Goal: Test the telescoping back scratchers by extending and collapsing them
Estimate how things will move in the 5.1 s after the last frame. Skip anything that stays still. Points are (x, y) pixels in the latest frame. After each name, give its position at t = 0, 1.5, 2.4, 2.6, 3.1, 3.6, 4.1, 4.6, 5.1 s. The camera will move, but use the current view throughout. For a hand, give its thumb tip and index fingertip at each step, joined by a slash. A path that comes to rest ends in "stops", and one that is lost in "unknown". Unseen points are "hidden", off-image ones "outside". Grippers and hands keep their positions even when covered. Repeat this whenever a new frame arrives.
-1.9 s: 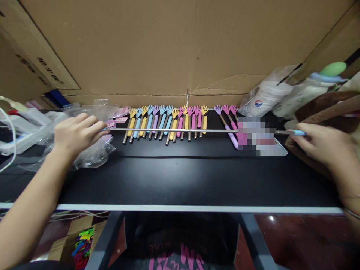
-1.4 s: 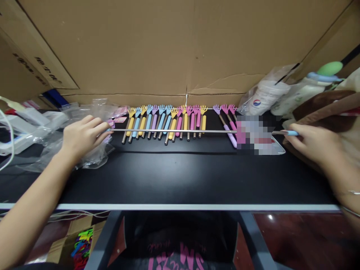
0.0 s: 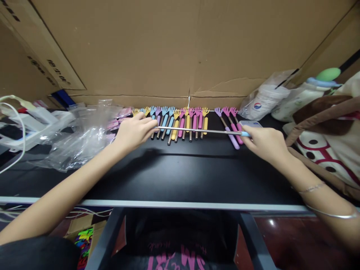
blue telescoping back scratcher: (202, 131) (201, 142) (202, 145) (203, 143) (200, 147) (200, 150) stops
left hand: (157, 128)/(152, 130) (180, 142)/(175, 136) (181, 145)/(179, 138) (177, 147)/(177, 139) (176, 149)/(175, 143) (175, 151)/(175, 145) (176, 151)/(175, 146) (175, 152)/(175, 146) (173, 154)/(174, 146)
right hand: (242, 135)/(244, 135) (215, 146)/(220, 146) (213, 149)/(217, 146) (219, 146)/(219, 142) (220, 149)/(217, 147) (219, 151)/(217, 149) stops

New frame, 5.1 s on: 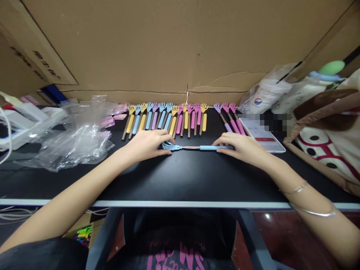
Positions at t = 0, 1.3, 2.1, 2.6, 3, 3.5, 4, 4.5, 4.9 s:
blue telescoping back scratcher: (199, 148) (205, 155) (235, 159) (236, 155) (236, 154) (233, 153) (225, 141) (218, 127) (217, 125)
right hand: (218, 149)/(215, 147) (220, 159)/(213, 155) (252, 168)/(249, 162) (248, 166)/(249, 161) (242, 167)/(239, 160) (257, 188)/(241, 168) (237, 167)/(229, 152) (223, 146)/(220, 137) (222, 141)/(219, 132)

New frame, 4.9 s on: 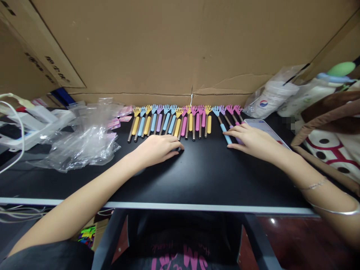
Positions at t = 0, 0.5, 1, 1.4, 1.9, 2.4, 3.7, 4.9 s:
yellow-claw metal back scratcher: (206, 122) (206, 122) (206, 122) (206, 122) (206, 122) (207, 123) (217, 149) (218, 168)
yellow handle grip: (209, 124) (209, 124) (209, 124) (209, 124) (209, 124) (209, 125) (222, 152) (235, 180)
right hand: (227, 144)/(224, 135) (228, 142)/(225, 132) (231, 142)/(228, 133) (231, 143)/(228, 133) (213, 133)/(210, 121) (204, 138)/(204, 121) (218, 172)/(214, 149) (236, 188)/(217, 176)

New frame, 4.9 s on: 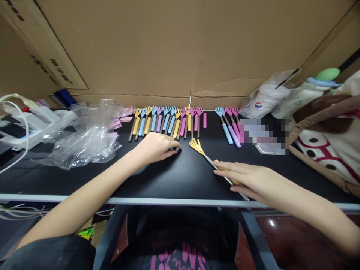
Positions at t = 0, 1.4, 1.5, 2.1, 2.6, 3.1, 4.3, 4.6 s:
yellow-claw metal back scratcher: (215, 165) (184, 153) (184, 153) (178, 138) (173, 135) (175, 139) stops
yellow handle grip: (231, 176) (214, 150) (215, 150) (219, 134) (219, 135) (217, 142) (217, 143) (217, 146)
left hand: (175, 150)/(178, 148) (184, 156)/(182, 150) (186, 157)/(185, 151) (181, 139)/(182, 137) (177, 136)/(180, 132) (179, 141)/(180, 138) stops
right hand: (232, 184)/(214, 173) (209, 153)/(205, 148) (209, 152)/(205, 148) (216, 134)/(213, 131) (215, 136)/(211, 133) (210, 144)/(208, 142) (211, 145)/(209, 144) (212, 147)/(209, 144)

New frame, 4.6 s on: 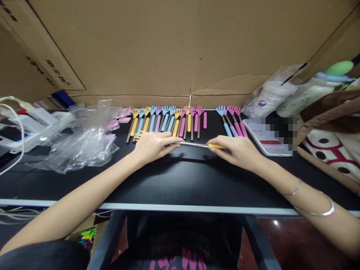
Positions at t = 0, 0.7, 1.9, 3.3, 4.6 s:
left hand: (179, 144)/(181, 140) (180, 144)/(183, 138) (182, 147)/(184, 147) (183, 147)/(183, 145) (182, 147)/(184, 142)
right hand: (212, 149)/(209, 146) (211, 148)/(207, 153) (213, 146)/(211, 142) (210, 149)/(209, 147) (208, 153)/(206, 159)

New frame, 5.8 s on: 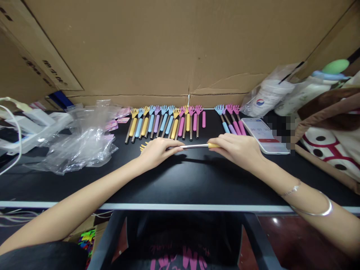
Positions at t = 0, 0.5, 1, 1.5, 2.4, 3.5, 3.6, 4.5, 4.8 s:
yellow-claw metal back scratcher: (179, 148) (176, 142) (175, 144) (178, 143) (176, 139) (181, 144) stops
left hand: (183, 148)/(184, 148) (182, 145)/(183, 139) (182, 147)/(185, 140) (181, 146)/(184, 141) (174, 140)/(173, 137) (178, 146)/(178, 147) (179, 148)/(179, 151) (177, 143)/(177, 139) (179, 145)/(177, 142)
right hand: (210, 147)/(211, 143) (211, 146)/(209, 142) (207, 151)/(206, 156) (209, 149)/(210, 147) (213, 143)/(212, 145) (213, 145)/(214, 143) (213, 145)/(214, 143) (213, 144)/(215, 149) (212, 146)/(214, 145)

